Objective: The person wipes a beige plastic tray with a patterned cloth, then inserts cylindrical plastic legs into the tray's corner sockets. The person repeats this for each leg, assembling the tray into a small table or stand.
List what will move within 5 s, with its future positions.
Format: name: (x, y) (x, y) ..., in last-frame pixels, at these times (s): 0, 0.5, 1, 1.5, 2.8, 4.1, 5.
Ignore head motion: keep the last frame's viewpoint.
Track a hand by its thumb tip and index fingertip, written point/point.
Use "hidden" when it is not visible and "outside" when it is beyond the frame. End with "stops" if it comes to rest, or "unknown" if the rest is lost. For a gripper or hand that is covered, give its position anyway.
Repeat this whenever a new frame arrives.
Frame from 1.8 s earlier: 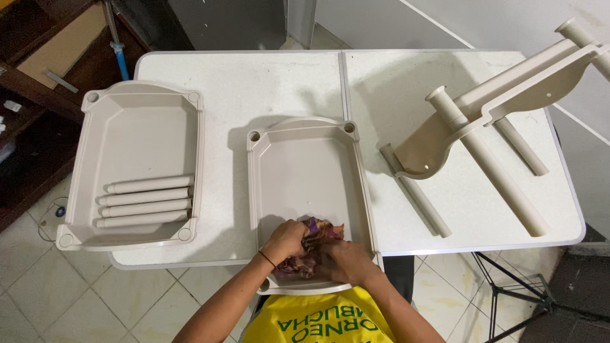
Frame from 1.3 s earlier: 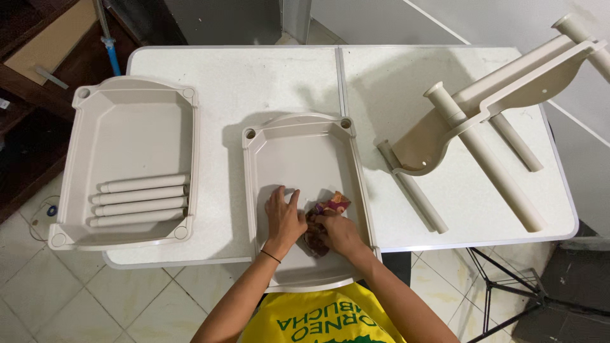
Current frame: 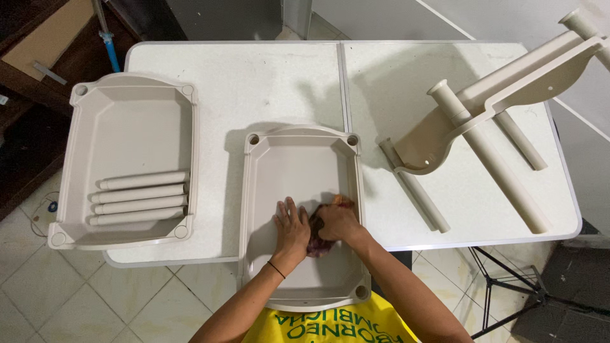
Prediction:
patterned cloth: (326, 224) (327, 188) (327, 210) (325, 176) (324, 188) (326, 203) (317, 182)
left hand: (302, 239)/(301, 204) (317, 252)/(301, 212) (315, 257)/(304, 206) (320, 263)/(306, 204) (319, 259)/(303, 233) (322, 262)/(312, 204) (324, 259)/(315, 212)
right hand: (328, 232)/(325, 225) (327, 205)/(325, 181) (328, 228)/(329, 203) (316, 193)/(331, 167) (317, 210)/(326, 184) (310, 223)/(315, 202) (306, 200)/(304, 172)

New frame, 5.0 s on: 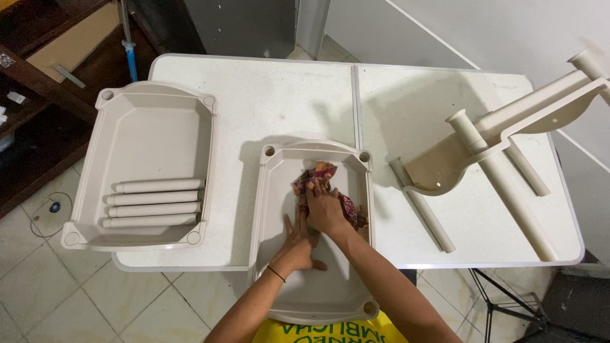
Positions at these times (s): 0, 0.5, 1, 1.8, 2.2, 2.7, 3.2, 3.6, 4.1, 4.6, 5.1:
patterned cloth: (324, 193) (323, 193) (309, 179) (318, 205) (314, 202) (313, 203) (308, 210) (281, 175) (285, 219) (273, 178) (282, 211)
left hand: (327, 272)/(320, 224) (326, 267)/(323, 229) (319, 265)/(318, 256) (311, 231)/(307, 204) (316, 226)/(298, 199) (301, 228)/(302, 223) (307, 232)/(314, 208) (292, 189)/(286, 177) (288, 237)/(290, 232) (282, 192)/(281, 184) (292, 227)/(292, 224)
right hand: (312, 211)/(312, 183) (314, 210)/(311, 186) (306, 190)/(299, 165) (318, 222)/(309, 195) (337, 240)/(328, 226) (325, 249)/(319, 215) (326, 250)/(320, 221) (325, 244)/(321, 224) stops

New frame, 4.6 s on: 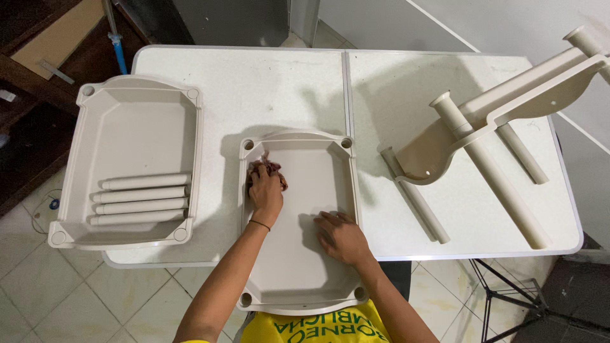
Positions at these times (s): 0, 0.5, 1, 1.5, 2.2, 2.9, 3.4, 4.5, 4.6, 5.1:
patterned cloth: (267, 173) (277, 206) (283, 208) (277, 170) (302, 208) (293, 166) (312, 201) (315, 165) (316, 169) (331, 220)
left hand: (276, 188)/(275, 179) (287, 222)/(287, 220) (291, 220)/(290, 207) (287, 180)/(280, 166) (307, 233)/(310, 215) (301, 183)/(299, 163) (312, 230)/(312, 207) (318, 182)/(318, 160) (316, 184)/(323, 167) (328, 232)/(332, 216)
right hand: (321, 237)/(317, 219) (321, 236)/(317, 218) (322, 234)/(318, 220) (322, 232)/(319, 219) (323, 233)/(319, 220) (323, 233)/(319, 219) (325, 232)/(323, 223) (328, 228)/(325, 221) (328, 229)/(325, 220) (338, 222)/(335, 210)

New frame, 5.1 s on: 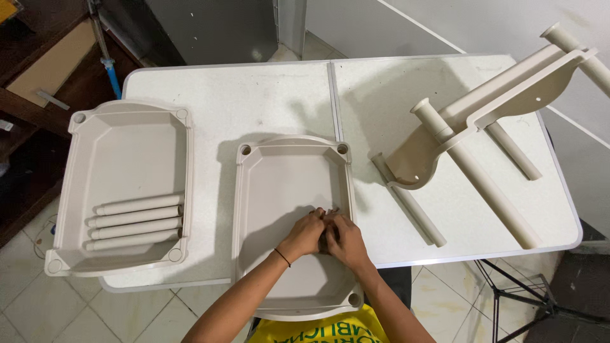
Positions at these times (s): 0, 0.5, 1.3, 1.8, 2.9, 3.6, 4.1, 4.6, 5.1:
empty beige plastic tray: (296, 224) (296, 223) (297, 223) (297, 222) (297, 219) (268, 175) stops
patterned cloth: (325, 229) (318, 196) (314, 174) (338, 257) (345, 216) (355, 214) (335, 212) (342, 221) (344, 222)
left hand: (323, 240)/(326, 224) (320, 208)/(313, 190) (319, 188)/(310, 172) (342, 262)/(340, 234) (359, 309)/(346, 251) (319, 260)/(316, 228) (309, 252)/(313, 229) (314, 252)/(310, 239) (308, 248)/(309, 236)
right hand: (330, 230)/(327, 219) (328, 234)/(322, 222) (327, 233)/(322, 225) (340, 223)/(336, 212) (370, 216)/(370, 211) (389, 242)/(385, 218) (326, 264)/(321, 244) (327, 253)/(333, 233) (319, 255)/(318, 244)

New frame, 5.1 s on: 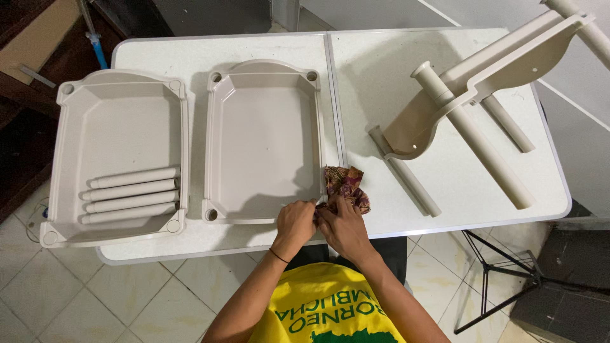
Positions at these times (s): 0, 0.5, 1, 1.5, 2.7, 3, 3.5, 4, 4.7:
patterned cloth: (345, 191) (348, 188) (350, 198) (349, 195) (351, 187) (344, 204) (346, 206) (347, 201) (349, 213)
left hand: (309, 218)/(310, 207) (320, 224)/(313, 212) (310, 220)/(311, 216) (310, 219)/(312, 214) (319, 223)/(313, 217) (309, 218)/(312, 215) (312, 221)/(311, 213) (308, 217)/(312, 212) (317, 216)/(314, 209)
right hand: (321, 222)/(320, 212) (331, 220)/(325, 215) (322, 210)/(323, 203) (329, 223)/(320, 213) (336, 216)/(326, 214) (327, 218)/(328, 218) (337, 217)/(328, 213) (325, 220)/(323, 214) (341, 231)/(335, 228)

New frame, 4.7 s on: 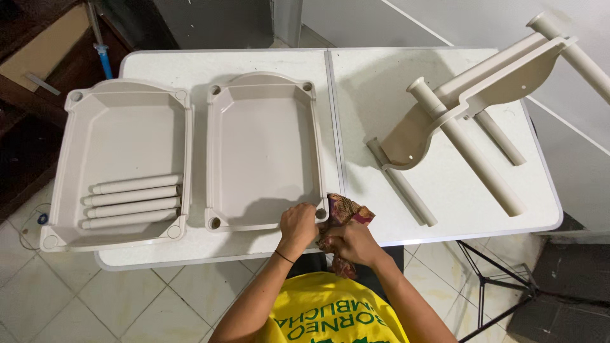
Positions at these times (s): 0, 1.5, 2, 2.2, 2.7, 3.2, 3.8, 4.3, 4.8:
empty beige plastic tray: (265, 152) (278, 152) (311, 148) (306, 153) (305, 150) (304, 150) (306, 152) stops
patterned cloth: (345, 224) (290, 240) (290, 238) (278, 251) (275, 254) (239, 263) (278, 255) (271, 258) (274, 252)
left hand: (313, 227)/(311, 219) (303, 236)/(301, 219) (295, 223)/(280, 202) (282, 233)/(278, 219) (277, 236)/(277, 218) (273, 238)/(281, 222) (282, 242)/(287, 230) (277, 227)/(274, 226) (281, 231)/(280, 224)
right hand: (337, 242)/(332, 238) (319, 223)/(321, 214) (358, 217)/(357, 209) (363, 217)/(360, 208) (359, 216)/(358, 206) (359, 216)/(358, 206) (360, 218)/(359, 206) (355, 221)/(356, 210) (355, 221)/(357, 210)

